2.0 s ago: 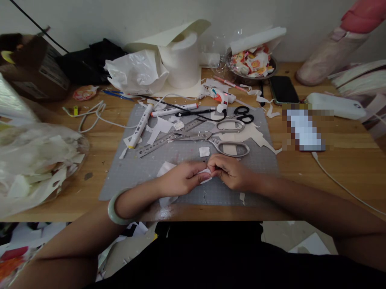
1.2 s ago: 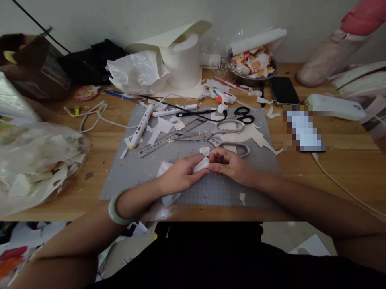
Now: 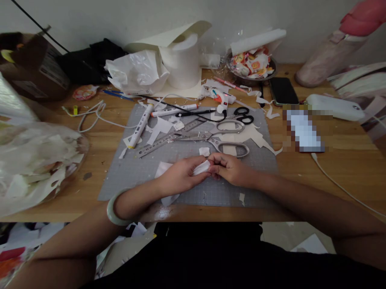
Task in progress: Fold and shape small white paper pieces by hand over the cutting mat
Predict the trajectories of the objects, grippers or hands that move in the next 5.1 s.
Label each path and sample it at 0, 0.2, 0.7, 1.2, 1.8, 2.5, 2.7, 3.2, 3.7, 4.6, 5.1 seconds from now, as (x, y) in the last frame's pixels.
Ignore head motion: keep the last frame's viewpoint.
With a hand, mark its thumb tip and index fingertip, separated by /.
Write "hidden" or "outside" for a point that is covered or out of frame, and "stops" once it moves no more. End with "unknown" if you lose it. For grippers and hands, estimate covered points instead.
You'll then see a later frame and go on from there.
left hand: (210, 173)/(211, 173) (211, 175)/(214, 173) (211, 174)/(212, 174) (210, 173)/(211, 171) (209, 170)/(210, 173) (210, 178)/(208, 181) (209, 178)/(206, 183) (210, 179)/(211, 179) (210, 181)/(207, 182) (210, 180)/(209, 180) (211, 180)/(212, 179)

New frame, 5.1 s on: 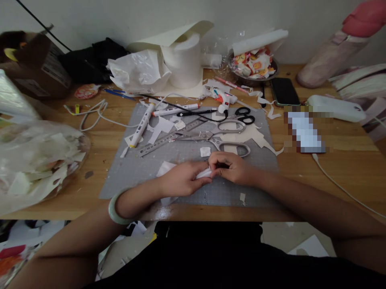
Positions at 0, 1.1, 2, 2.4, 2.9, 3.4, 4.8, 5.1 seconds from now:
long folded white paper piece: (204, 173) (206, 172) (206, 167) (206, 167) (207, 166) (207, 167) stops
left hand: (212, 180)/(213, 179) (212, 179)/(213, 177) (211, 173)/(210, 177) (210, 170)/(203, 180) (210, 170)/(204, 179) (210, 170)/(203, 180) (210, 173)/(204, 182) (212, 173)/(203, 182)
right hand: (208, 175)/(215, 174) (214, 164)/(220, 168) (211, 170)/(216, 167) (209, 169)/(217, 171) (213, 165)/(216, 165) (216, 159)/(216, 166) (216, 155)/(211, 162) (212, 169)/(216, 167)

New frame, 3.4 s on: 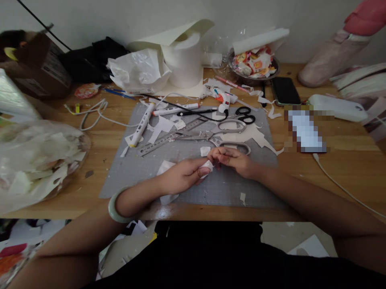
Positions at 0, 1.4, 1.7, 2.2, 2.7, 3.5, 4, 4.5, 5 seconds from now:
long folded white paper piece: (207, 166) (208, 169) (207, 169) (208, 168) (208, 168) (203, 176) (202, 170) stops
small white paper square: (205, 151) (205, 151) (205, 151) (205, 151) (205, 151) (205, 151) (205, 151) (207, 154) (211, 159)
left hand: (210, 169)/(204, 180) (211, 173)/(204, 182) (212, 173)/(203, 182) (211, 171)/(206, 180) (210, 172)/(204, 181) (205, 167)/(194, 180) (201, 162)/(204, 146) (202, 159)/(204, 155) (201, 161)/(202, 162)
right hand: (216, 159)/(216, 166) (216, 154)/(211, 162) (212, 169)/(216, 166) (216, 159)/(213, 164) (217, 161)/(218, 167) (217, 150)/(223, 162) (212, 165)/(219, 174) (207, 171)/(207, 175) (215, 154)/(217, 157)

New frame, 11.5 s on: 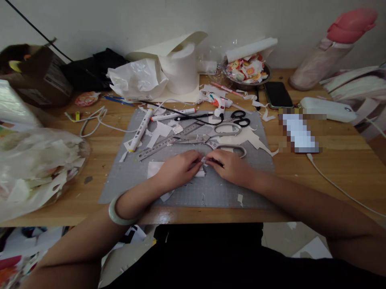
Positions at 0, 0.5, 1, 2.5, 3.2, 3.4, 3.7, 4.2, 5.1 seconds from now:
left hand: (202, 164)/(201, 165) (205, 176)/(200, 167) (205, 172)/(207, 173) (206, 177)/(210, 185) (205, 168)/(199, 179) (206, 169)/(201, 178) (207, 172)/(207, 176) (206, 172)/(200, 180) (206, 171)/(202, 180)
right hand: (207, 163)/(204, 163) (210, 156)/(206, 156) (206, 176)/(205, 169) (206, 167)/(209, 172) (207, 169)/(206, 162) (208, 172)/(209, 166) (209, 171)/(209, 169) stops

